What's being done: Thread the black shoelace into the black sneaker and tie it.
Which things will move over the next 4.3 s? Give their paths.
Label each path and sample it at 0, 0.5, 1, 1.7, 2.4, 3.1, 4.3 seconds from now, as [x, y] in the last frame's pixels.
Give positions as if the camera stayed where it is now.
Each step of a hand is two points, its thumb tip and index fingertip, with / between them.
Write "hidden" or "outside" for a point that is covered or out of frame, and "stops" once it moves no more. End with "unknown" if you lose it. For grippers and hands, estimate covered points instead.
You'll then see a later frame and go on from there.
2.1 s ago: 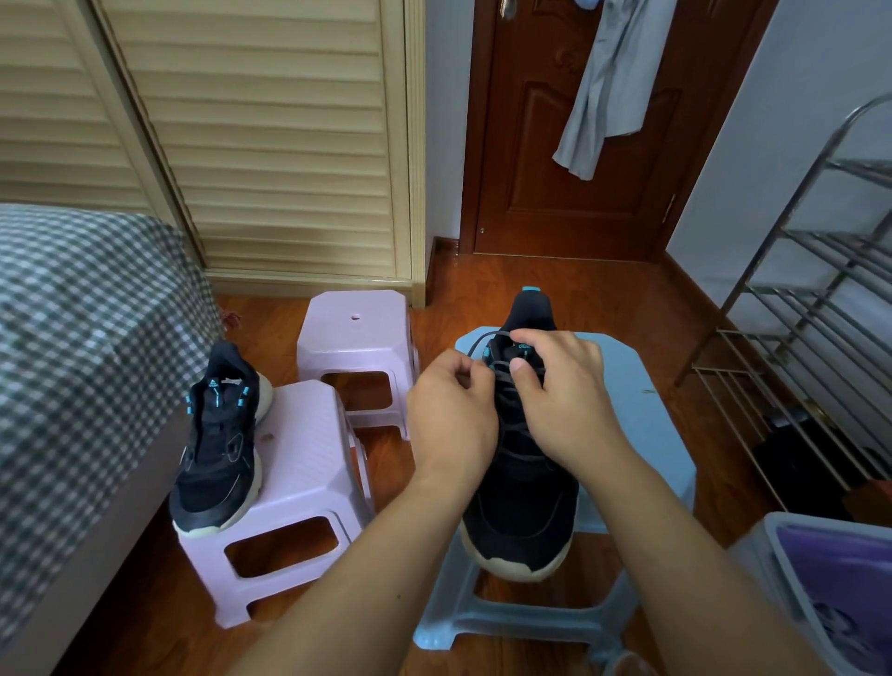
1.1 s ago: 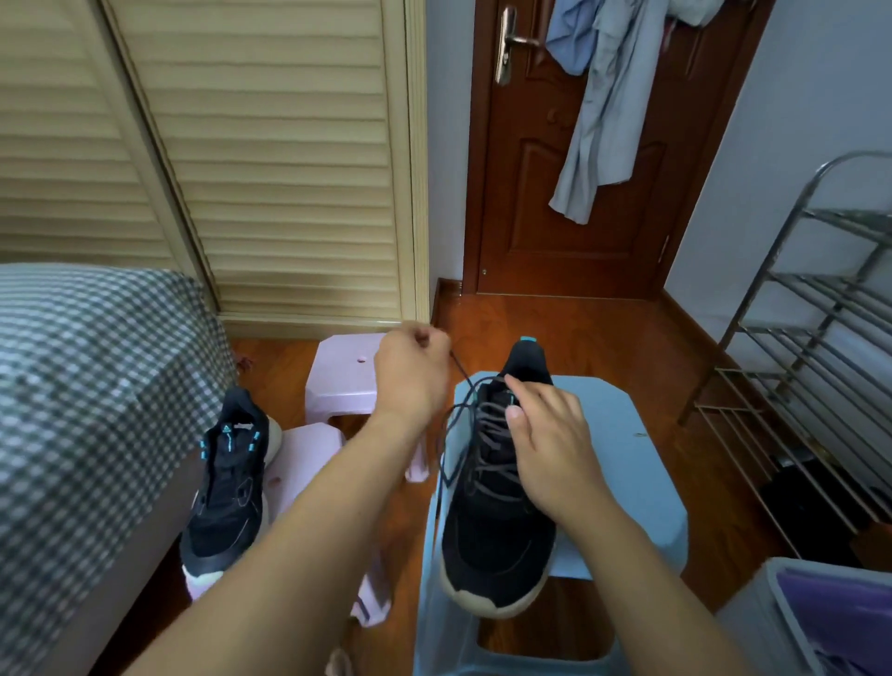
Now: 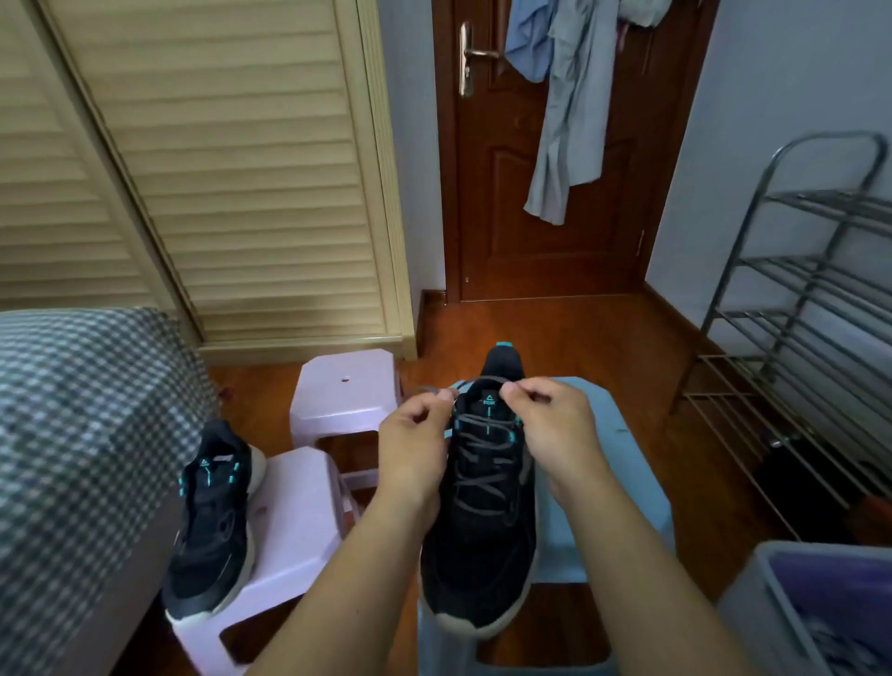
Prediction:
black sneaker with teal accents: [482, 495] [516, 501] [520, 495] [494, 485] [496, 506] [494, 506] [501, 510]
black shoelace: [484, 446] [501, 439] [501, 424] [487, 432] [484, 441] [487, 432] [488, 451]
left hand: [449, 395]/[466, 408] [432, 346]/[456, 360] [477, 346]/[472, 333] [472, 431]/[461, 453] [477, 471]/[461, 488] [473, 439]/[453, 445] [461, 456]/[454, 466]
right hand: [508, 385]/[499, 393] [566, 358]/[549, 369] [545, 271]/[531, 279] [516, 433]/[522, 432] [495, 477]/[504, 485] [497, 441]/[501, 449] [511, 454]/[506, 462]

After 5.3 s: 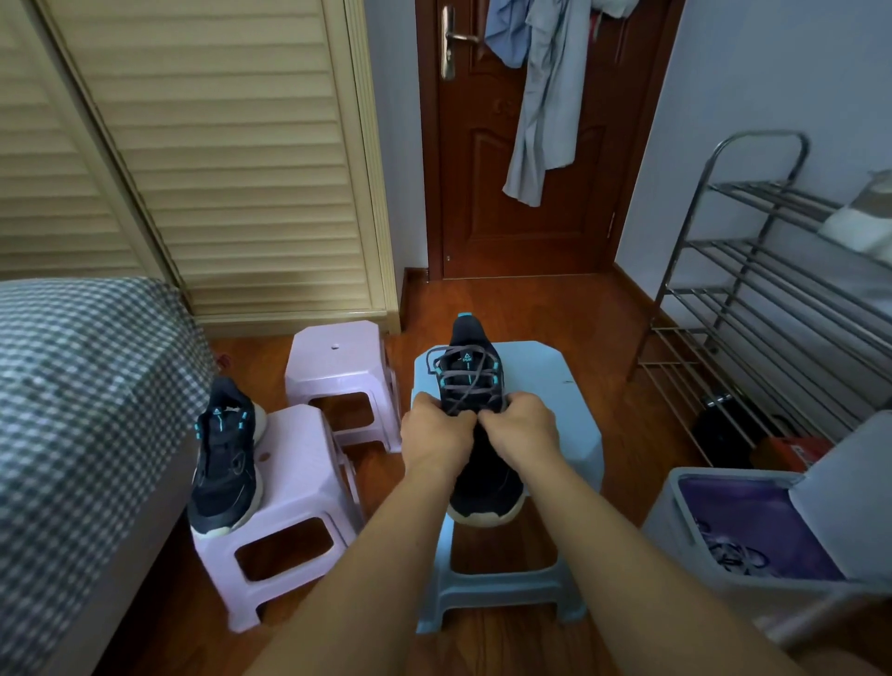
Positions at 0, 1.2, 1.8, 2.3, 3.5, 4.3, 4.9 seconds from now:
left hand: [465, 412]/[447, 409] [334, 345]/[309, 339] [478, 330]/[483, 339] [464, 340]/[478, 333] [446, 332]/[465, 338] [489, 328]/[499, 355] [468, 342]/[467, 329]
right hand: [484, 412]/[489, 420] [488, 334]/[490, 348] [446, 273]/[442, 287] [489, 336]/[480, 347] [541, 352]/[519, 353] [501, 315]/[503, 348] [483, 347]/[481, 359]

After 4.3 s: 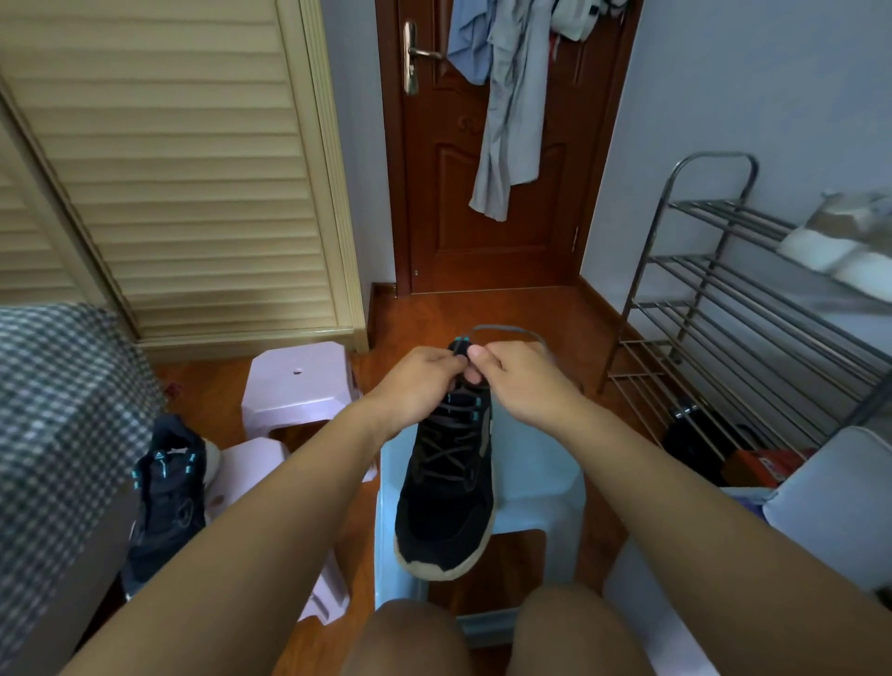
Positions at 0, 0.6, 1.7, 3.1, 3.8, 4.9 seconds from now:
black sneaker with teal accents: [447, 467] [447, 467] [447, 467] [447, 467] [447, 467] [460, 446]
left hand: [465, 357]/[477, 388] [442, 373]/[441, 360] [382, 347]/[408, 355] [442, 340]/[460, 368] [449, 353]/[433, 362] [465, 485]/[424, 427]
right hand: [477, 343]/[481, 379] [459, 377]/[457, 390] [485, 343]/[483, 348] [546, 335]/[535, 334] [464, 360]/[449, 347] [530, 341]/[500, 331]

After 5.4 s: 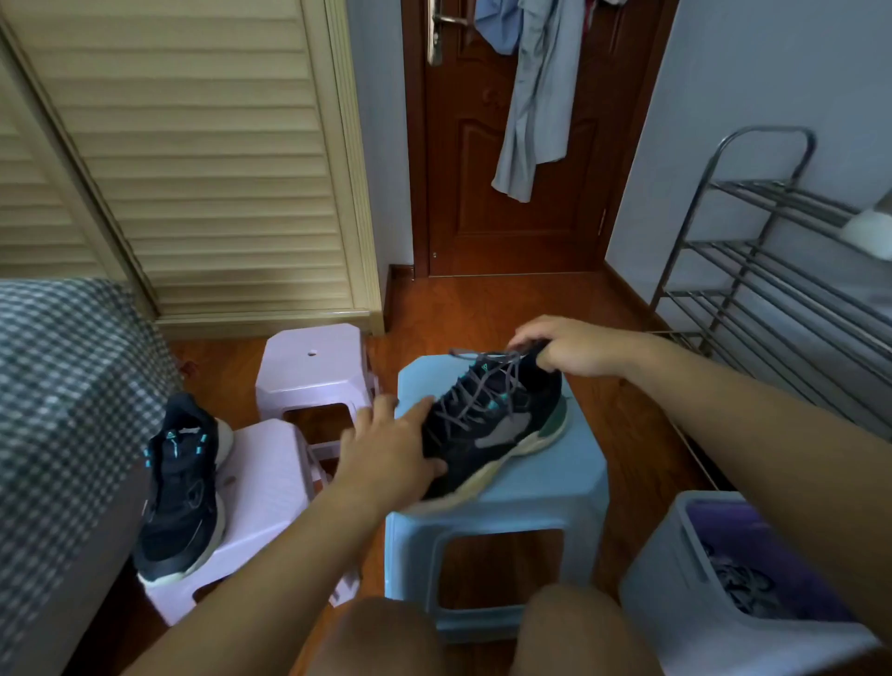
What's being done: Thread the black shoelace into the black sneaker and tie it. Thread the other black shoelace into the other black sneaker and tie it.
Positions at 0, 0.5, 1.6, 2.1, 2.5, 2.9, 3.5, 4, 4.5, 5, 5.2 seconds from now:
black sneaker with teal accents: [491, 422] [559, 389] hidden [560, 384] stops
black shoelace: [477, 386] [567, 349] hidden hidden [566, 345] stops
black sneaker with teal accents: [181, 491] [181, 491] [148, 491] [171, 556] [335, 432] [447, 423] hidden hidden hidden [406, 426] [406, 426]
black shoelace: hidden hidden outside outside outside outside outside outside outside [156, 595] [271, 533]
left hand: [443, 453]/[426, 386] [443, 478]/[433, 431] [90, 584]/[92, 575] [150, 599]/[183, 559] [327, 483]/[346, 417] [419, 470]/[423, 413] outside outside outside [158, 596]/[143, 648] [225, 570]/[220, 619]
right hand: [544, 369]/[508, 356] [562, 405]/[599, 397] [177, 471]/[202, 483] [215, 528]/[230, 523] [374, 408]/[385, 417] [464, 420]/[481, 395] outside outside outside [242, 525]/[247, 575] [383, 436]/[394, 444]

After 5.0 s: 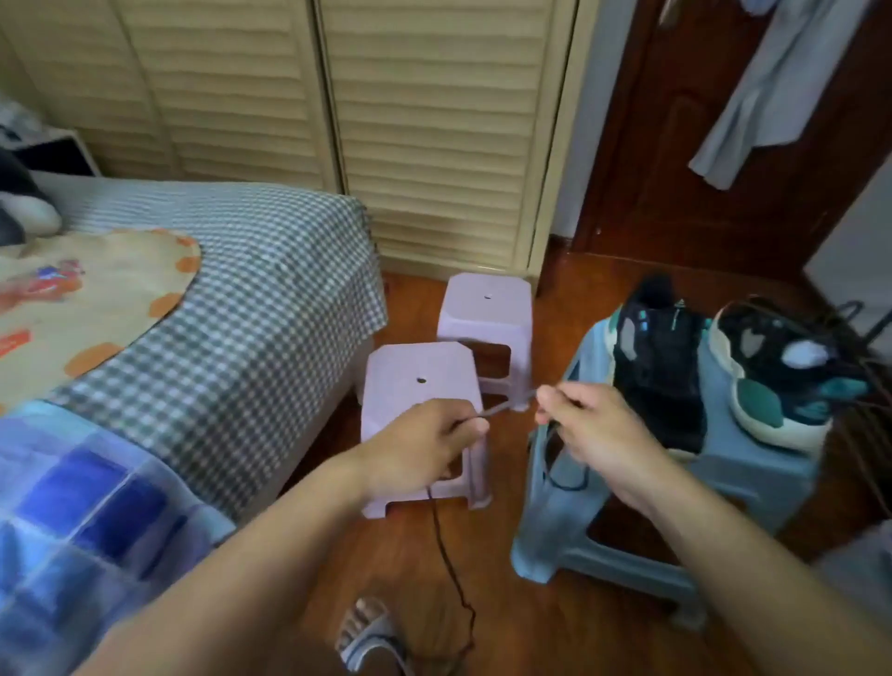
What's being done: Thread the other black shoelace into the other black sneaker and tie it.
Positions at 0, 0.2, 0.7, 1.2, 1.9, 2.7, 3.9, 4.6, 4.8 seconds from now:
black sneaker with teal accents: [658, 365] [658, 365] [658, 365] [658, 365] [658, 365] [658, 365] [675, 371] [694, 375] [694, 376]
black shoelace: [481, 415] [554, 404] [646, 443] [645, 430] [612, 480] [615, 551] [727, 469] [687, 571] [698, 547]
left hand: [485, 416]/[470, 445] [514, 420]/[509, 449] [658, 448]/[653, 469] [660, 433]/[652, 453] [548, 443]/[547, 462] [492, 451]/[513, 445] [649, 419]/[610, 413] [667, 415]/[651, 357] [668, 415]/[654, 360]
right hand: [543, 389]/[543, 424] [666, 356]/[664, 368] [631, 456]/[660, 485] [626, 419]/[633, 444] [709, 552]/[707, 535] [652, 435]/[670, 461] [708, 400]/[694, 401] [716, 414]/[718, 430] [715, 412]/[717, 429]

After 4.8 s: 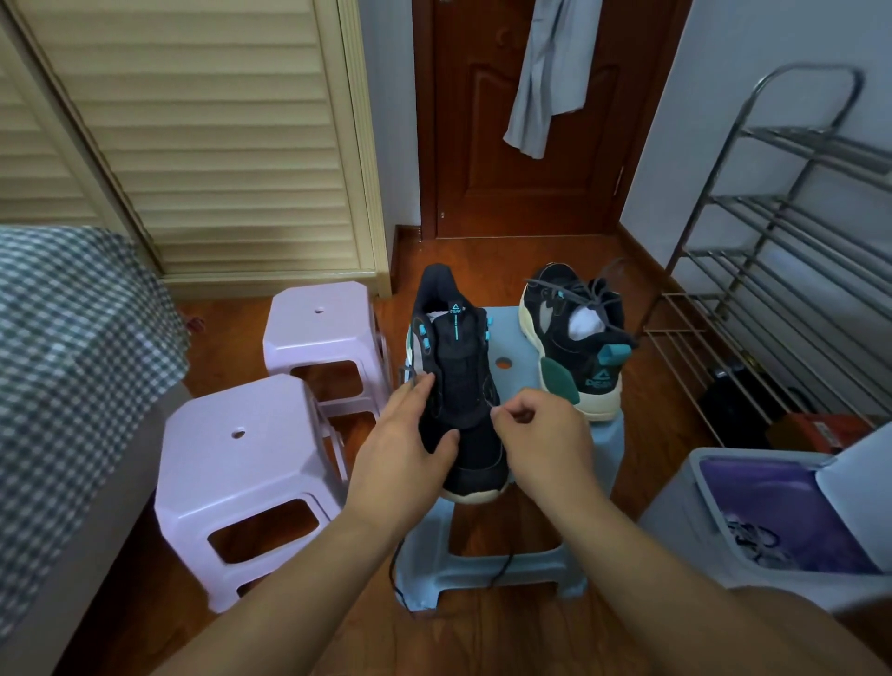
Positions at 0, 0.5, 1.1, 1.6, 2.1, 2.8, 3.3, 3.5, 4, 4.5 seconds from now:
black shoelace: [495, 574] [483, 578] [468, 582] [454, 441] [433, 511] [433, 605] [442, 604] stops
left hand: [451, 424]/[427, 363] [452, 429]/[429, 364] [396, 391]/[422, 363] [414, 486]/[452, 509] [419, 410]/[438, 410] [424, 406]/[425, 423] [420, 404]/[422, 421] [424, 396]/[422, 412] [429, 387]/[419, 401] [431, 385]/[423, 398]
right hand: [497, 406]/[500, 426] [486, 389]/[492, 397] [517, 323]/[517, 321] [482, 367]/[461, 379] [423, 422]/[438, 466] [472, 380]/[455, 381] [473, 382]/[457, 380] [472, 385]/[455, 384] [463, 393]/[454, 401] [464, 397]/[454, 405]

